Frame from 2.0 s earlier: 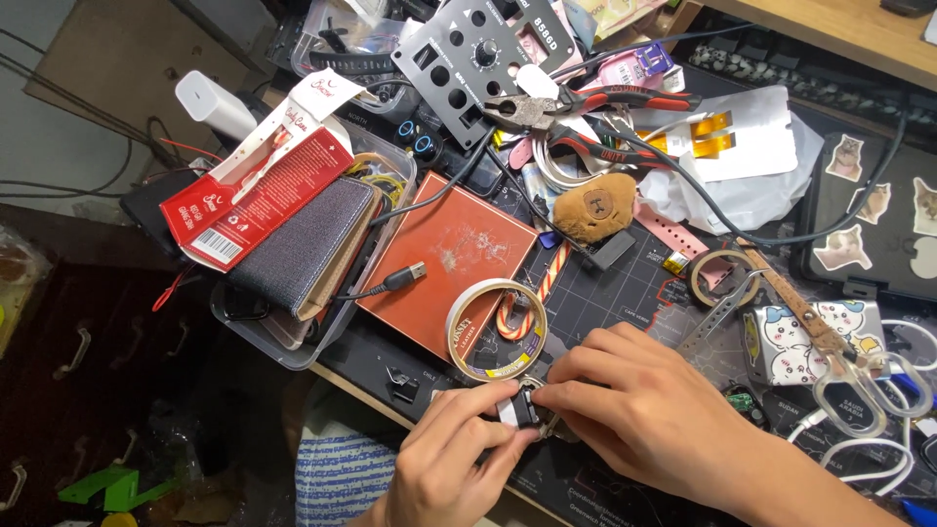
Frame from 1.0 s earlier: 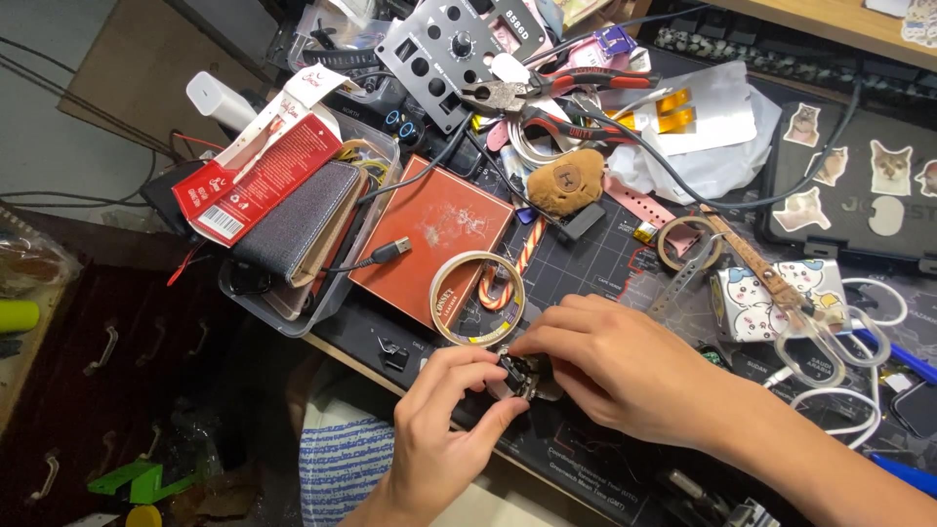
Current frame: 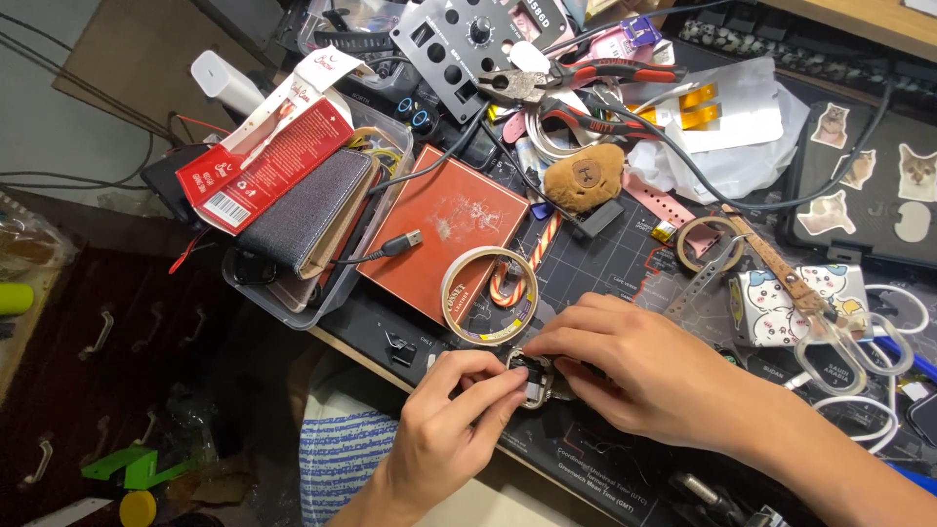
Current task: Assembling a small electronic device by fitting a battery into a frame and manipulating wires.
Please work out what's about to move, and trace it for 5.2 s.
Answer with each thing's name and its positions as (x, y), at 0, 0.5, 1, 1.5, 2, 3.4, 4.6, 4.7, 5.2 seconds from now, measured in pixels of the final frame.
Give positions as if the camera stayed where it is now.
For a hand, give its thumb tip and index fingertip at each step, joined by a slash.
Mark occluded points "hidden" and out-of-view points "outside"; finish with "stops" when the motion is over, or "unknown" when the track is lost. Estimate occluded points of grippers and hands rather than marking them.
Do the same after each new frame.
left hand: (519, 388)/(521, 371) (524, 390)/(528, 375) (528, 386)/(527, 376) (517, 388)/(526, 371) (511, 386)/(509, 356) (512, 402)/(519, 378) (501, 402)/(516, 375) stops
right hand: (562, 371)/(527, 358) (555, 372)/(528, 360) (567, 363)/(530, 358) (566, 366)/(531, 357) (531, 381)/(522, 351) (528, 408)/(540, 388) (524, 407)/(525, 380) stops

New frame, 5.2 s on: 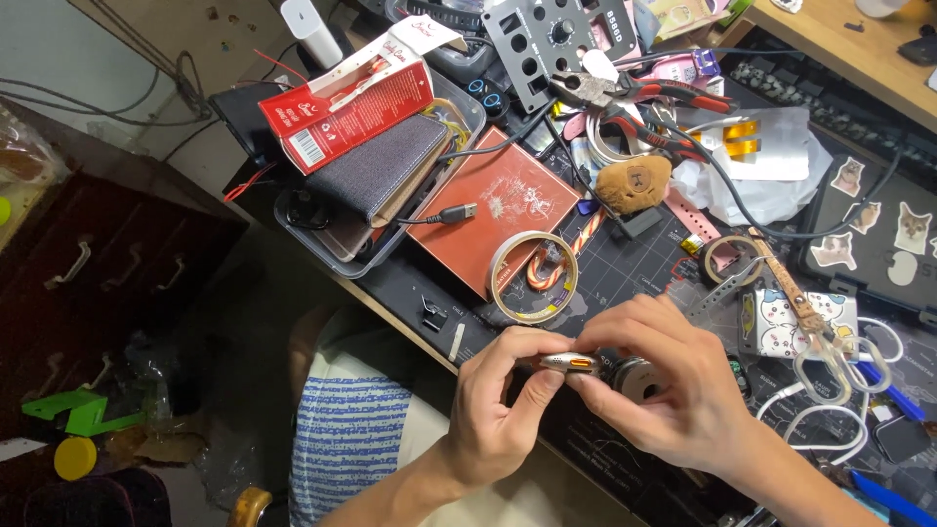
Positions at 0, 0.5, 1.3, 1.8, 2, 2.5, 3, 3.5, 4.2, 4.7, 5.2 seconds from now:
silver smartwatch body: (567, 362) (574, 356) (573, 356) (571, 360) (572, 359) (569, 367) (568, 366) (562, 371) (559, 373) (560, 381) (566, 374)
left hand: (554, 369)/(565, 347) (543, 377)/(543, 347) (564, 378)/(553, 358) (556, 381)/(550, 364) (554, 383)/(546, 362) (558, 374)/(556, 358) (550, 377)/(559, 357) (546, 381)/(558, 359) (545, 385)/(556, 364) (542, 391)/(553, 369) (555, 385)/(564, 359)
right hand: (572, 377)/(576, 351) (576, 370)/(584, 353) (570, 375)/(581, 356) (569, 378)/(583, 358) (572, 375)/(582, 359) (572, 382)/(579, 362) (571, 382)/(577, 360) (568, 389)/(575, 366) (566, 392)/(572, 367) (563, 399)/(571, 374) (569, 394)/(577, 367)

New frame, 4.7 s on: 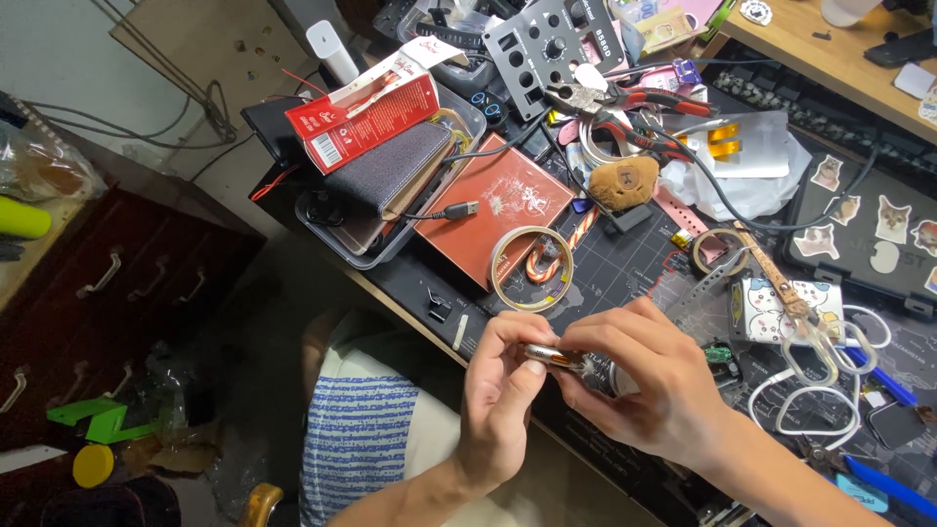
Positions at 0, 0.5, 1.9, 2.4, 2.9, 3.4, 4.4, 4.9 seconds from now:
silver smartwatch body: (552, 356) (557, 350) (542, 339) stops
left hand: (536, 364)/(546, 346) (547, 358)/(555, 336) (537, 338)/(544, 310) (543, 343)/(547, 316) (543, 335)/(549, 312) (544, 333)/(552, 311) (539, 335)/(550, 309) (537, 333)/(551, 319)
right hand: (555, 373)/(562, 349) (561, 368)/(568, 344) (571, 344)/(551, 312) (565, 348)/(552, 314) (564, 347)/(550, 314) (568, 344)/(552, 320) (574, 332)/(546, 313) (564, 334)/(552, 314)

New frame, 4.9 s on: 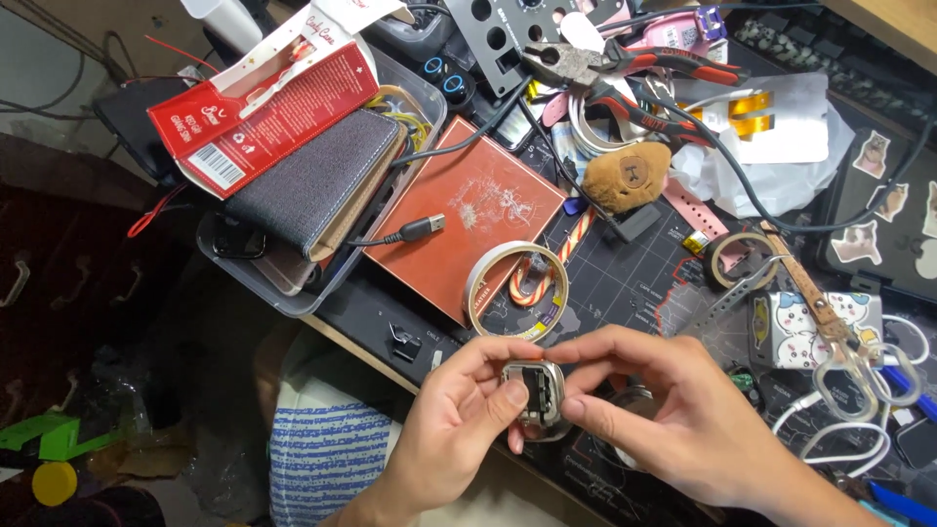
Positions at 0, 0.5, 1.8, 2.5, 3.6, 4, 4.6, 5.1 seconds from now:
silver smartwatch body: (533, 394) (541, 404) (541, 390) (554, 379) (546, 377) (542, 378) (540, 383) (544, 392)
left hand: (525, 385)/(540, 356) (534, 411)/(526, 369) (520, 407)/(524, 368) (533, 416)/(537, 333) (533, 400)/(533, 340) (525, 398)/(536, 336) (533, 406)/(534, 355) (529, 409)/(536, 373)
right hand: (562, 402)/(543, 365) (573, 389)/(547, 354) (570, 413)/(548, 377) (579, 382)/(559, 343) (565, 409)/(541, 340) (553, 413)/(540, 349) (547, 415)/(550, 377) (561, 409)/(564, 377)

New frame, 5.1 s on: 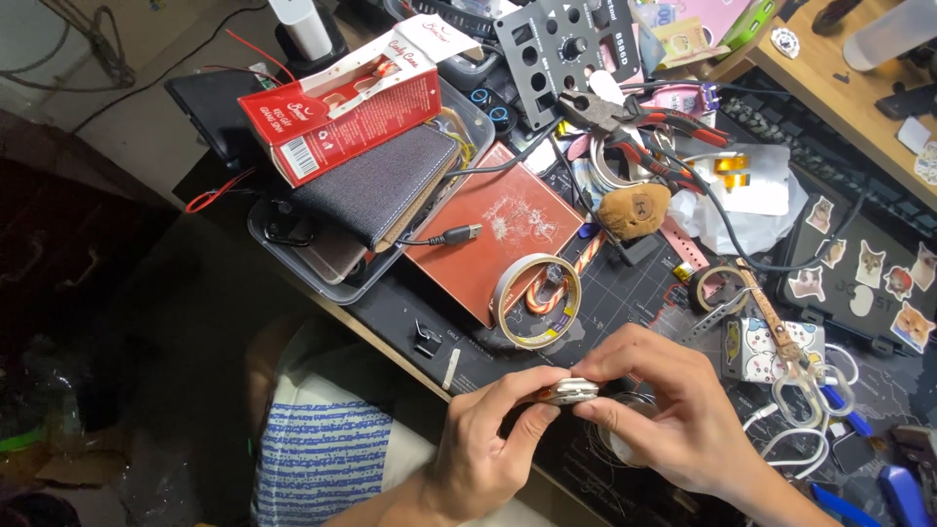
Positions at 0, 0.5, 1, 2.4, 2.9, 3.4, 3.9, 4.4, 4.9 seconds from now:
silver smartwatch body: (565, 391) (566, 400) (569, 407) (585, 422) (639, 434) outside outside outside outside
left hand: (551, 405)/(559, 374) (564, 414)/(565, 380) (567, 418)/(568, 391) (576, 432)/(577, 404) (633, 463)/(615, 422) outside outside outside/(840, 457) (740, 396)/(738, 390)
right hand: (580, 406)/(582, 379) (587, 418)/(580, 389) (585, 421)/(581, 400) (599, 428)/(612, 432) (667, 472)/(640, 451) outside outside outside outside

